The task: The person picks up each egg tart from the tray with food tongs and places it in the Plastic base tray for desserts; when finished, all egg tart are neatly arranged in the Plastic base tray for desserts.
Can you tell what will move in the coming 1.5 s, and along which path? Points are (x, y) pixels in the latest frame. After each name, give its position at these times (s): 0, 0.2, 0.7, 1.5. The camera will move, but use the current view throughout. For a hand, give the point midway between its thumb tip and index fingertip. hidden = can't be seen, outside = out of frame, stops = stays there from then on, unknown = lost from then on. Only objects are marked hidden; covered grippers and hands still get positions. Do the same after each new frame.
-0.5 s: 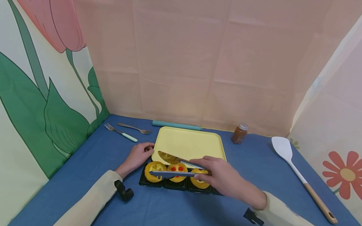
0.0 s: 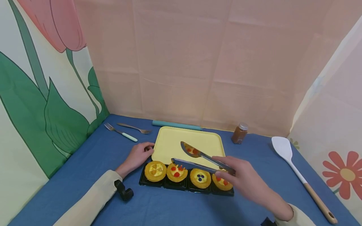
metal food tongs: (204, 161) (217, 160) (248, 160) (254, 159)
right hand: (211, 168) (224, 167) (253, 166) (260, 165)

